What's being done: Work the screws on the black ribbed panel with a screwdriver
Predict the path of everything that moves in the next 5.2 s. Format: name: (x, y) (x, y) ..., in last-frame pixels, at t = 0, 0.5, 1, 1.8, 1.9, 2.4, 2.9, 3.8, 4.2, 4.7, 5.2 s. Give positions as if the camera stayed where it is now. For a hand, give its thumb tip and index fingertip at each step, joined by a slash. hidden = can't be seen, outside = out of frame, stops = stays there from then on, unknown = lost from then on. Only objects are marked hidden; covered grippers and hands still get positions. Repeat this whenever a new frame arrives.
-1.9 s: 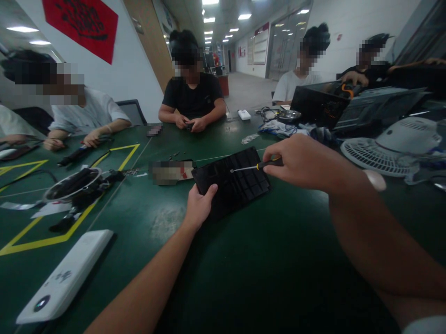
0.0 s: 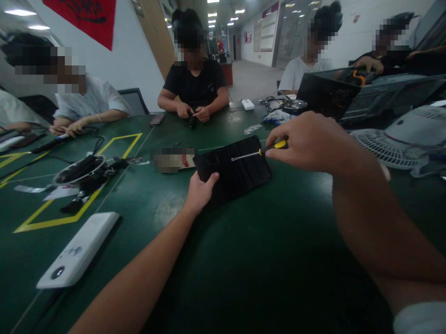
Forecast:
yellow and black screwdriver: (263, 151) (261, 152) (259, 152) (260, 152) (258, 150) (258, 152) (262, 151) (257, 153) (254, 156) (252, 152) (253, 152)
right hand: (266, 153)/(265, 152) (265, 153)/(265, 150) (265, 153)/(263, 150) (266, 151)/(264, 147) (264, 150)/(263, 147) (265, 153)/(262, 148) (268, 151)/(265, 148) (264, 152)/(260, 149) (267, 157)/(257, 154) (256, 146)/(253, 149) (266, 152)/(257, 151)

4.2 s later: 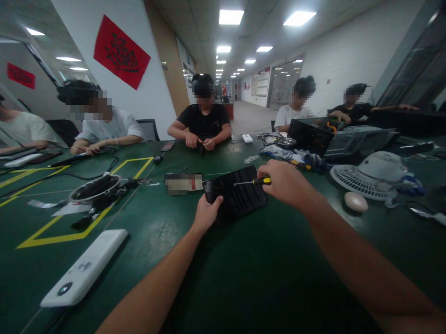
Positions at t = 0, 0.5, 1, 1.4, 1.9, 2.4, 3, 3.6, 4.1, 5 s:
yellow and black screwdriver: (255, 182) (254, 179) (254, 179) (256, 179) (257, 178) (261, 178) (258, 177) (260, 178) (263, 175) (259, 180)
right hand: (266, 183)/(258, 180) (257, 174)/(255, 177) (265, 179)/(257, 178) (260, 177)/(258, 177) (265, 179)/(260, 176) (268, 177)/(263, 174) (266, 178)/(261, 176) (267, 177)/(263, 175) (266, 176)/(264, 173) (264, 180)/(261, 175)

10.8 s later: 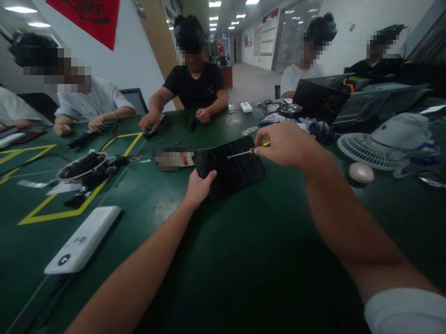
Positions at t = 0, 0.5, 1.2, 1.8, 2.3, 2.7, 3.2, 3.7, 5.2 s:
right hand: (256, 150)/(257, 148) (264, 152)/(260, 147) (260, 151)/(255, 148) (257, 151)/(255, 148) (256, 148)/(257, 151) (263, 156)/(259, 153) (259, 154)/(259, 152) (257, 153)/(261, 155) (259, 147)/(261, 146)

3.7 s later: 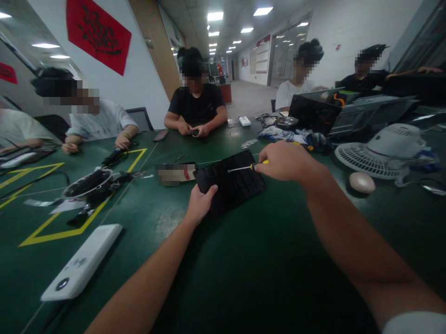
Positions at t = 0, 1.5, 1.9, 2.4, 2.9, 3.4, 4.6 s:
right hand: (256, 166)/(261, 167) (259, 160)/(260, 158) (256, 161)/(257, 159) (257, 162)/(255, 160) (254, 166)/(253, 164) (247, 170)/(250, 169) (248, 164)/(250, 164)

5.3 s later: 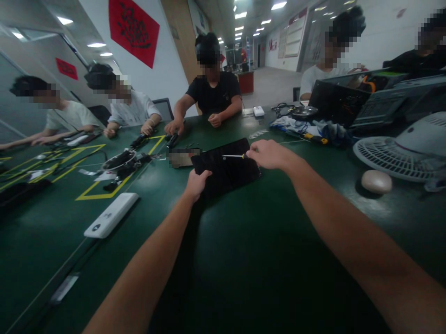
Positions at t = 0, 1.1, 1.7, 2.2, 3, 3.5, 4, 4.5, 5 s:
black ribbed panel: (225, 168) (228, 171) (231, 173) (233, 172) (233, 171) (232, 172) stops
yellow and black screwdriver: (245, 156) (255, 156) (257, 153) (252, 149) (254, 150) (262, 149) (258, 152) (254, 156) (251, 156)
left hand: (212, 173)/(209, 170) (213, 174)/(209, 172) (215, 174)/(213, 172) (220, 174)/(218, 175) (220, 174)/(218, 173) (218, 175)/(215, 175) stops
right hand: (247, 154)/(248, 161) (264, 159)/(259, 152) (268, 154)/(259, 147) (260, 155)/(258, 145) (263, 156)/(260, 150) (272, 153)/(268, 147) (269, 155)/(262, 152) (266, 158)/(258, 154) (262, 157)/(252, 158)

